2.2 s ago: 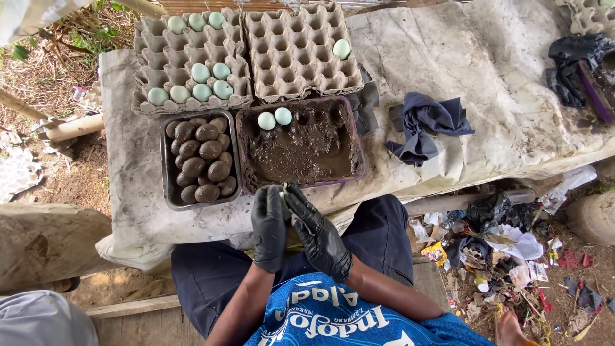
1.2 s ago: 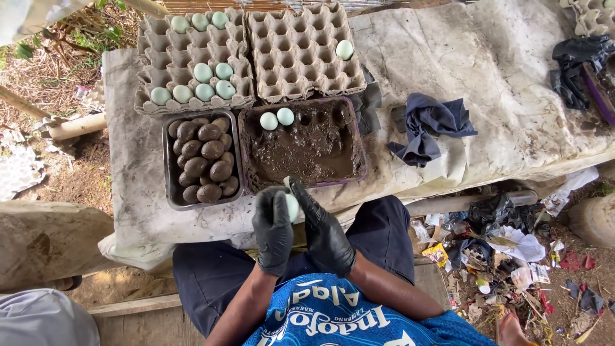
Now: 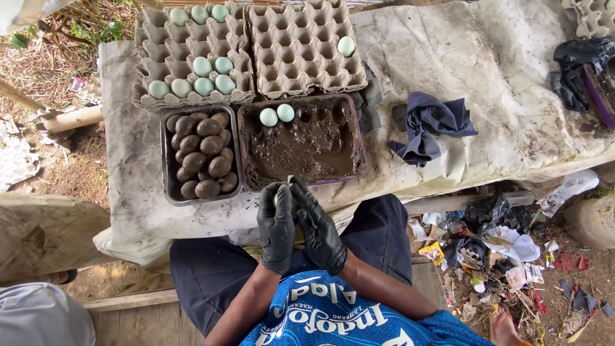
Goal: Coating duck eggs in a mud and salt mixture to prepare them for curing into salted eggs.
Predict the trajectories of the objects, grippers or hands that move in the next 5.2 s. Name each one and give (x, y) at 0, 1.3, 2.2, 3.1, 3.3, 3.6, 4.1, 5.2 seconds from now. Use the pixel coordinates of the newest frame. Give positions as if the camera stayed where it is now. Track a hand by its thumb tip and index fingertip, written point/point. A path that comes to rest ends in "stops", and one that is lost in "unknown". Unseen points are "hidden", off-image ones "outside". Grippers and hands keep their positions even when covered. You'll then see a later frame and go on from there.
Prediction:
pale blue-green duck egg: hidden (294, 208) hidden (283, 199) (300, 202) (296, 205) (292, 209) (287, 204)
left hand: (280, 188)/(283, 189) (289, 196)/(297, 194) (277, 186)/(286, 191) (289, 194)/(277, 187) (314, 206)/(297, 194) (279, 179)/(280, 182) (276, 195)/(289, 190) (279, 191)/(285, 189)
right hand: (300, 209)/(293, 180) (305, 210)/(292, 179) (308, 214)/(283, 191) (291, 221)/(289, 185) (300, 220)/(296, 188) (298, 219)/(284, 190) (315, 208)/(293, 184) (318, 216)/(300, 185)

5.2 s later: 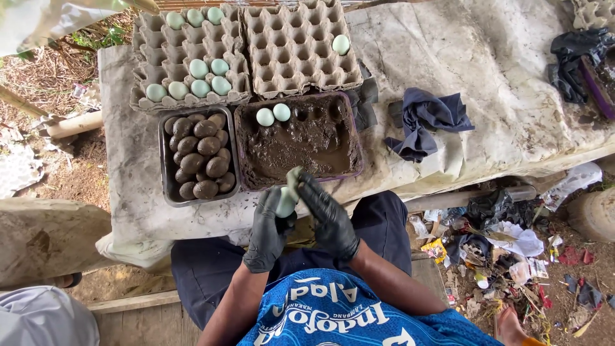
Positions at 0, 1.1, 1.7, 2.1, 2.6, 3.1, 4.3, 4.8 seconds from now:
small grey-green sandpaper piece: (293, 181) (279, 202) (279, 198) (283, 198) (288, 186) (278, 196) (288, 192) (292, 193)
left hand: (276, 190)/(282, 189) (272, 195)/(290, 197) (271, 190)/(278, 187) (268, 193)/(275, 189) (290, 198)/(282, 192) (261, 185)/(271, 188) (277, 185)/(279, 186) (284, 193)/(287, 187)
right hand: (313, 214)/(295, 184) (289, 227)/(276, 204) (299, 222)/(275, 203) (301, 222)/(281, 197) (303, 211)/(294, 191) (297, 224)/(281, 196) (301, 209)/(290, 187) (304, 212)/(290, 187)

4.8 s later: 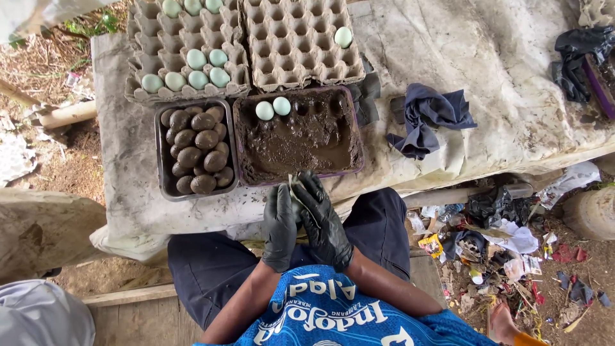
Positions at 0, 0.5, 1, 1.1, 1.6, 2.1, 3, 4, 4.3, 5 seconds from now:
pale blue-green duck egg: (290, 204) (293, 204) (295, 205) (290, 203) (289, 206) (289, 208) (280, 194) (296, 197) (294, 198) (288, 200)
small grey-green sandpaper piece: (293, 189) (281, 193) (285, 179) (285, 178) (278, 188) (284, 177) (288, 177) (294, 171) (287, 182) (287, 178)
left hand: (284, 188)/(286, 181) (267, 175)/(278, 182) (288, 191)/(285, 187) (281, 188)/(290, 191) (264, 180)/(267, 186) (280, 186)/(276, 185) (264, 175)/(271, 174) (283, 190)/(293, 187) (275, 181)/(277, 183) (292, 189)/(291, 184)
right hand: (305, 208)/(291, 183) (296, 213)/(289, 183) (291, 203)/(287, 176) (290, 200)/(287, 175) (293, 220)/(272, 191) (296, 210)/(278, 183) (304, 216)/(283, 189) (297, 196)/(293, 169) (295, 217)/(284, 192) (304, 208)/(289, 176)

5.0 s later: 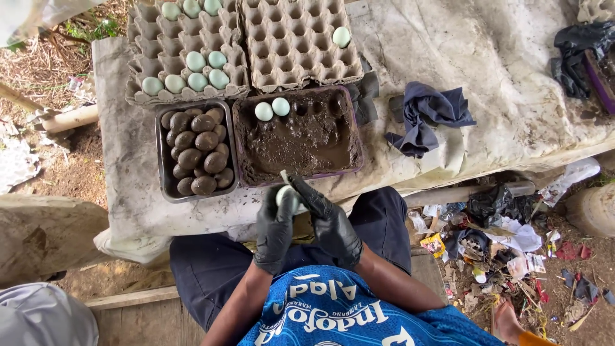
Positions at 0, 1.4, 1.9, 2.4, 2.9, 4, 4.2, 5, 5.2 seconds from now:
pale blue-green duck egg: (287, 200) (291, 189) (292, 207) (288, 204) hidden (289, 211) (284, 205) (287, 215) (293, 212)
small grey-green sandpaper piece: (285, 178) (292, 176) (290, 170) (295, 171) (283, 195) (293, 182) (284, 196) (285, 194) (291, 183)
left hand: (291, 189)/(291, 184) (304, 190)/(284, 173) (274, 189)/(278, 186) (279, 183)/(286, 188) (274, 188)/(289, 186) (271, 193)/(291, 196) (276, 188)/(285, 187) (274, 195)/(277, 194) (284, 193)/(290, 194)
right hand: (303, 207)/(288, 176) (306, 215)/(306, 186) (302, 208)/(289, 177) (317, 201)/(296, 179) (302, 219)/(279, 202) (311, 201)/(292, 183) (290, 226)/(280, 203) (295, 218)/(283, 194) (309, 208)/(294, 172)

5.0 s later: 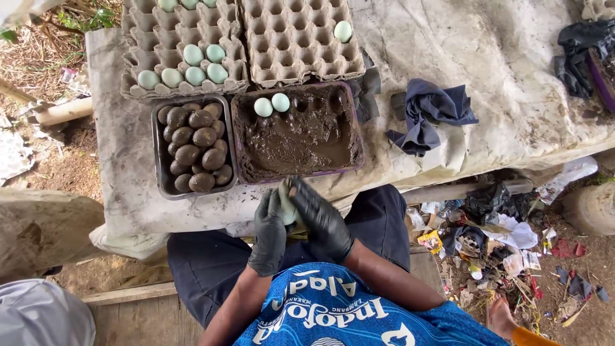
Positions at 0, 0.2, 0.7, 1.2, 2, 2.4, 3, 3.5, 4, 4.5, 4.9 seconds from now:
pale blue-green duck egg: (286, 210) (293, 209) (293, 203) hidden hidden hidden (287, 175) (283, 166) hidden hidden hidden
small grey-green sandpaper piece: (285, 191) (291, 180) (305, 189) (275, 206) (287, 197) (291, 164) (292, 172) (284, 141) (277, 153) (274, 156) (277, 164)
left hand: (274, 190)/(277, 189) (284, 189)/(290, 190) (294, 187)/(289, 188) (275, 178)/(284, 185) (287, 195)/(284, 182) (279, 167)/(282, 161) (280, 167)/(291, 161) (269, 154)/(277, 147) (274, 156)/(282, 149) (270, 150)/(272, 151) (265, 157)/(265, 150)
right hand: (295, 216)/(283, 191) (309, 205)/(294, 168) (317, 207)/(304, 182) (292, 236)/(270, 221) (294, 223)/(281, 201) (300, 202)/(284, 171) (300, 186)/(286, 169) (305, 166)/(286, 140) (287, 182)/(275, 159) (291, 184)/(269, 162) (298, 183)/(275, 162)

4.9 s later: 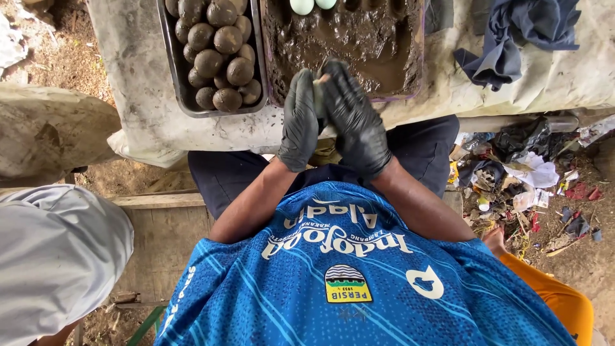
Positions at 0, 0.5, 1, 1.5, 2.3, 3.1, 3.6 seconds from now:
pale blue-green duck egg: hidden hidden (320, 90) (325, 101) (318, 99) (328, 110) hidden
small grey-green sandpaper piece: (320, 88) (316, 87) (326, 74) (336, 60) (328, 75) (331, 68) (316, 79)
left hand: (302, 76)/(300, 65) (322, 92)/(312, 68) (307, 73)/(311, 69) (316, 73)/(324, 65) (300, 70)/(311, 74) (318, 82)/(332, 77) (303, 73)/(314, 58)
right hand: (342, 114)/(319, 87) (311, 137)/(305, 104) (325, 128)/(320, 95) (338, 102)/(331, 71) (334, 114)/(323, 83) (341, 103)/(330, 72) (321, 121)/(308, 93)

